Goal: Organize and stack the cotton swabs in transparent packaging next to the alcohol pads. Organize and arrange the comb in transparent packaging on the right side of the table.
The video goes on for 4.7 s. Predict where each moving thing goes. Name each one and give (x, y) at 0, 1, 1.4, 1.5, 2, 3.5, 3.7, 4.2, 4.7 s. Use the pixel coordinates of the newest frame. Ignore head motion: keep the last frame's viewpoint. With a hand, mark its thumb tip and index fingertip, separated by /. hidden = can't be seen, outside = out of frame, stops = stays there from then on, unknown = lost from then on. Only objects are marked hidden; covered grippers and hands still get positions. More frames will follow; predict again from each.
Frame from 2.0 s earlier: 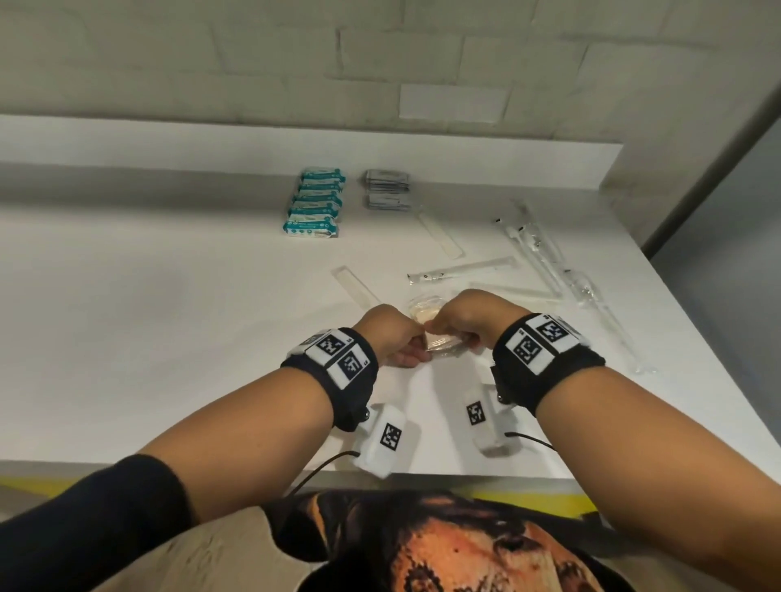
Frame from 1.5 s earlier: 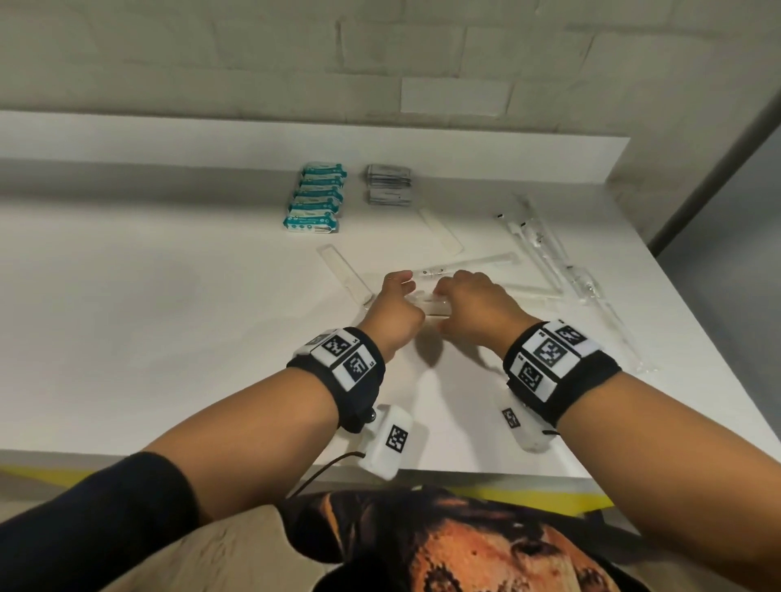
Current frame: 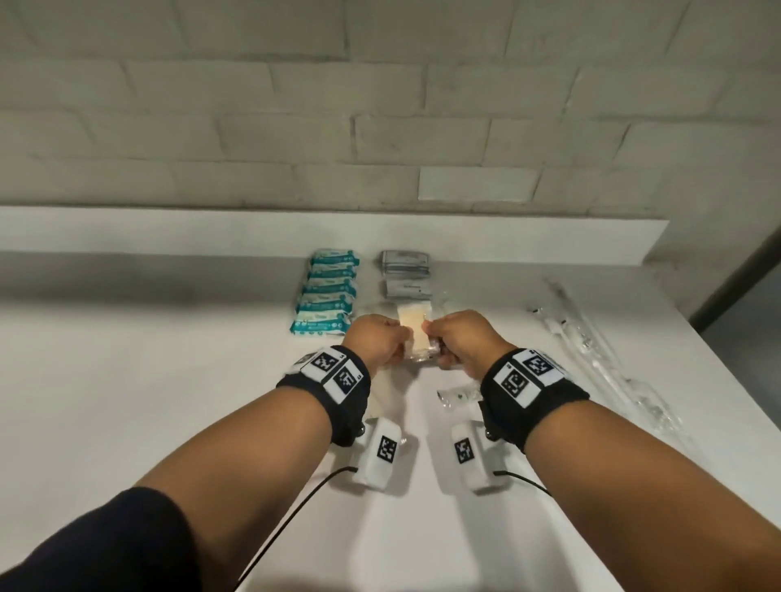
wrapped toothbrush: (466, 395) (466, 395) (466, 395) (466, 395) (514, 456) (576, 328) (580, 338) (541, 341) (495, 291)
left hand: (415, 336)/(412, 340) (366, 395)/(386, 384) (405, 457)/(430, 440) (414, 468)/(435, 448) (439, 467)/(436, 448) (606, 362)/(545, 337) (567, 367)/(537, 350) (523, 371)/(509, 369) (507, 305)/(485, 297)
right hand: (421, 328)/(430, 336) (491, 378)/(484, 382) (525, 430)/(498, 427) (545, 431)/(521, 420) (571, 482)/(545, 438) (678, 404)/(667, 397) (688, 376)/(672, 364) (587, 328)/(584, 308) (568, 298)/(565, 282)

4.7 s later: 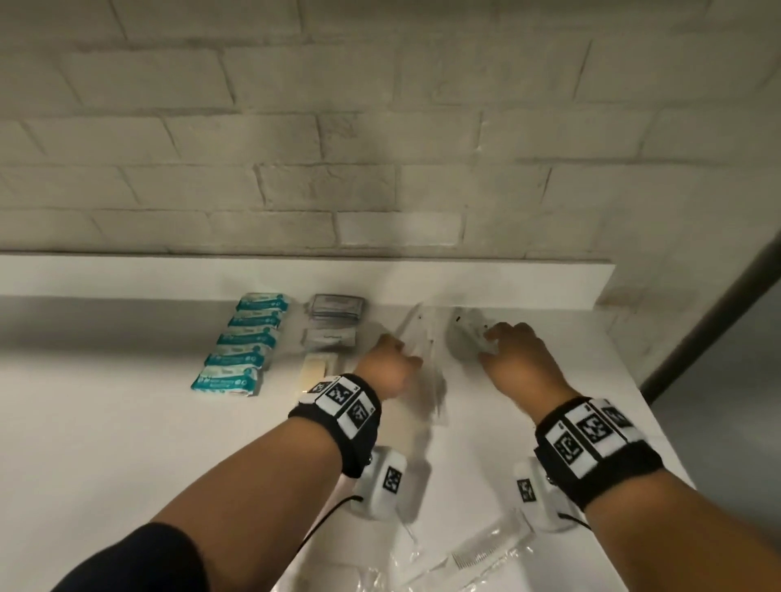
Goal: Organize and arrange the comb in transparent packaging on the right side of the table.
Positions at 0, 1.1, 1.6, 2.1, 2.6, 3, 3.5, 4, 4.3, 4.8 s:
wrapped toothbrush: (412, 344) (423, 349) (408, 369) (402, 342) (410, 352) (398, 333) (401, 333) (395, 328) stops
wrapped toothbrush: hidden (454, 358) (454, 359) (454, 357) (453, 363) (414, 333) (416, 332) stops
wrapped toothbrush: hidden (489, 350) (489, 350) (489, 350) (489, 350) (489, 350) (491, 349) (443, 357) (443, 357) (430, 329)
wrapped toothbrush: hidden hidden hidden hidden hidden hidden hidden (472, 374) (476, 377) (473, 331)
left hand: (420, 362)/(404, 350) (438, 331)/(422, 352) (440, 393)/(394, 364) (403, 393)/(394, 372) (418, 405)/(409, 374) (415, 390)/(407, 348) (428, 370)/(424, 346) (427, 376)/(425, 351) (426, 377)/(425, 349) (429, 379)/(440, 342)
right hand: (487, 354)/(489, 334) (482, 388)/(480, 383) (480, 391)/(478, 384) (481, 391)/(480, 385) (483, 401)/(471, 376) (421, 377)/(419, 357) (515, 346)/(520, 333) (482, 353)/(480, 350) (459, 355)/(455, 356) (464, 359)/(453, 339)

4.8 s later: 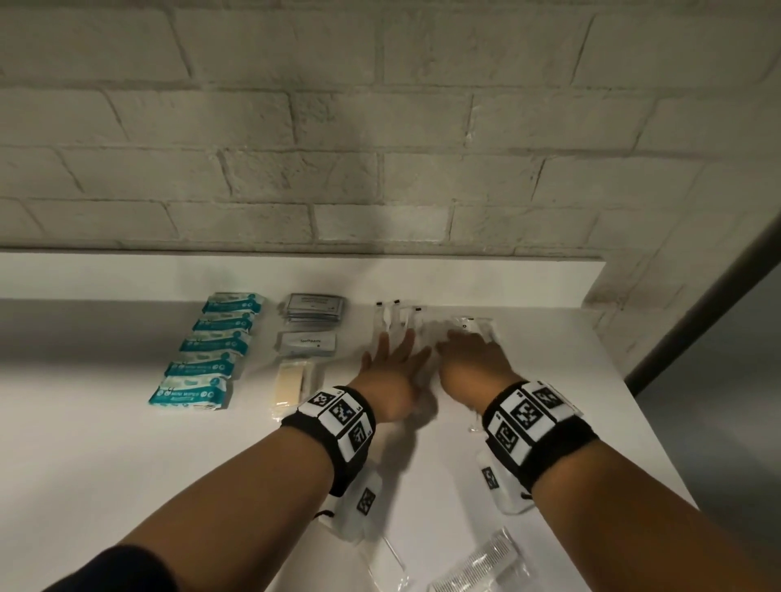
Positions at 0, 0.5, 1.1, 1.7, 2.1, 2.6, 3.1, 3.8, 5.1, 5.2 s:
wrapped toothbrush: (461, 332) (465, 339) (434, 327) (434, 344) stops
wrapped toothbrush: (486, 331) (486, 331) (486, 331) (479, 330) (474, 365) (456, 351) (456, 351) (452, 338) stops
comb in clear wrapper: (476, 569) (476, 569) (476, 569) (476, 569) (476, 569) hidden hidden outside outside outside
left hand: (416, 386)/(427, 344) (425, 383)/(429, 352) (432, 379)/(429, 343) (452, 403)/(426, 338) (457, 401)/(443, 349) (426, 362)/(390, 319) (418, 360)/(386, 317) (353, 557)/(360, 502) outside outside
right hand: (452, 364)/(440, 341) (486, 365)/(486, 344) (434, 372)/(431, 350) (479, 348)/(468, 327) (481, 376)/(480, 359) (452, 356)/(452, 337) (453, 372)/(470, 325) outside/(449, 549) outside outside

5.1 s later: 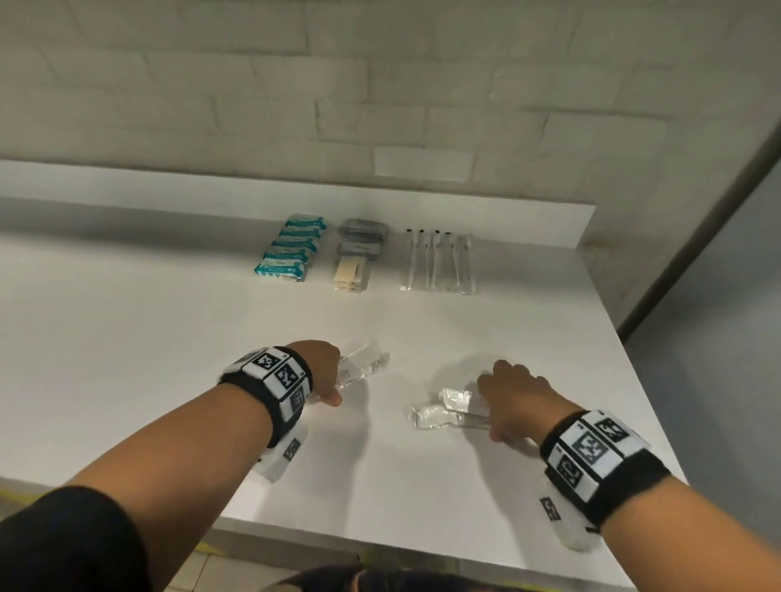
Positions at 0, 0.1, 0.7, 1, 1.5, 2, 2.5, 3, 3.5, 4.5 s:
comb in clear wrapper: (458, 419) (461, 424) (453, 400) (508, 372) (541, 275) (525, 316) (511, 290) (502, 261) (497, 263) (502, 267)
comb in clear wrapper: (467, 402) (467, 406) (456, 391) (504, 357) (571, 257) (572, 304) (556, 283) (533, 256) (541, 253) (567, 230)
comb in clear wrapper: (360, 360) (360, 361) (371, 373) (416, 337) (539, 387) (539, 387) (539, 387) (539, 387) (539, 387) (574, 249)
comb in clear wrapper: (362, 370) (362, 370) (366, 378) (404, 351) (518, 393) stops
comb in clear wrapper: (354, 366) (353, 365) (360, 375) (407, 345) hidden hidden hidden hidden hidden (549, 351)
left hand: (342, 400)/(329, 374) (342, 400)/(329, 375) (348, 387)/(345, 374) (420, 340)/(406, 343) (526, 275)/(497, 232) (524, 303)/(508, 273) (524, 330)/(510, 308) (506, 300)/(499, 272) stops
right hand: (494, 433)/(484, 394) (500, 429)/(485, 399) (482, 425)/(472, 390) (505, 374)/(518, 348) (577, 287)/(580, 286) (572, 322)/(574, 330) (544, 325)/(538, 298) (526, 294)/(522, 262) (514, 303)/(519, 288) (587, 259)/(586, 257)

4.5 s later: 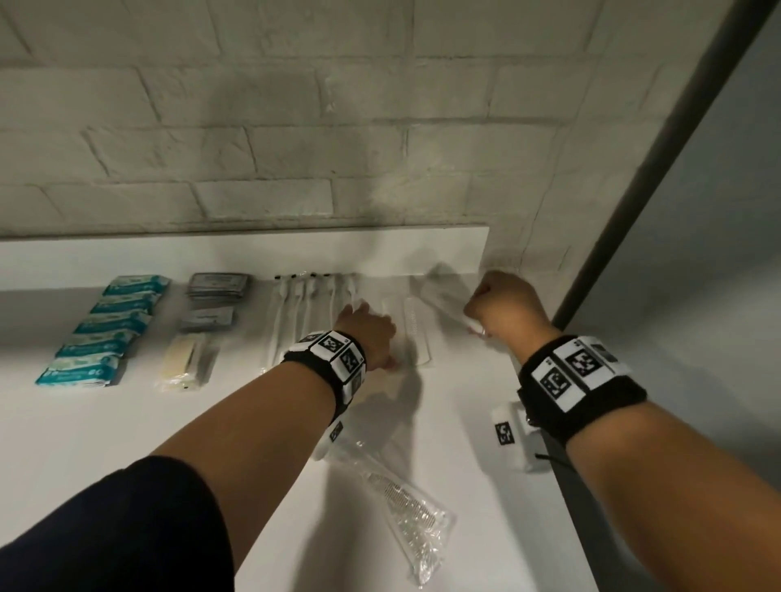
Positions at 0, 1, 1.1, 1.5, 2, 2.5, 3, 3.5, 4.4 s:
comb in clear wrapper: (454, 309) (437, 330) (448, 312) stops
comb in clear wrapper: (409, 522) (409, 522) (409, 522) (378, 455) (478, 300) (466, 333) (469, 322) (489, 303) (489, 303)
comb in clear wrapper: (400, 491) (400, 491) (400, 491) (400, 491) (400, 491) (400, 491) (400, 491) (400, 450) (467, 430)
left hand: (399, 363)/(389, 327) (425, 360)/(414, 334) (417, 353)/(414, 334) (413, 351)/(413, 324) (411, 347)/(416, 328) (438, 330)/(434, 319) (444, 354)/(433, 329) (442, 354)/(435, 327) (432, 333)/(433, 327)
right hand: (476, 310)/(476, 306) (440, 351)/(439, 315) (431, 369)/(436, 349) (386, 477)/(379, 441) (479, 302)/(471, 303) (459, 351)/(459, 338) (473, 348)/(463, 317) (396, 481)/(388, 416) (433, 419)/(454, 384)

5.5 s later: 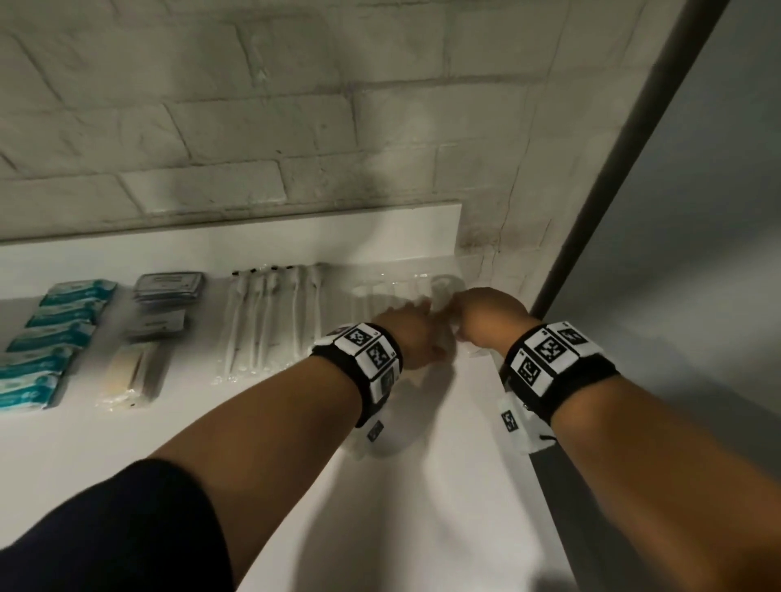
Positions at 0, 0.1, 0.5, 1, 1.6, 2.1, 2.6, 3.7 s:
comb in clear wrapper: (364, 302) (364, 302) (364, 302) (364, 302) (359, 296) (356, 297) (349, 298) (345, 295)
comb in clear wrapper: (425, 290) (425, 290) (425, 290) (425, 290) (434, 309) (425, 303) (400, 300) (400, 297)
comb in clear wrapper: (447, 305) (442, 302) (443, 316) (455, 310) (448, 294) (447, 293) stops
left hand: (444, 351)/(450, 315) (447, 359)/(450, 316) (427, 358)/(425, 323) (438, 349)/(423, 309) (399, 344)/(398, 311) (400, 346)/(406, 306) (374, 348)/(372, 310) (361, 350)/(379, 317)
right hand: (461, 327)/(455, 325) (458, 328)/(452, 328) (454, 335)/(445, 316) (465, 339)/(454, 302) (448, 332)/(432, 313) (443, 346)/(429, 311) (412, 352)/(395, 324) (416, 344)/(405, 325)

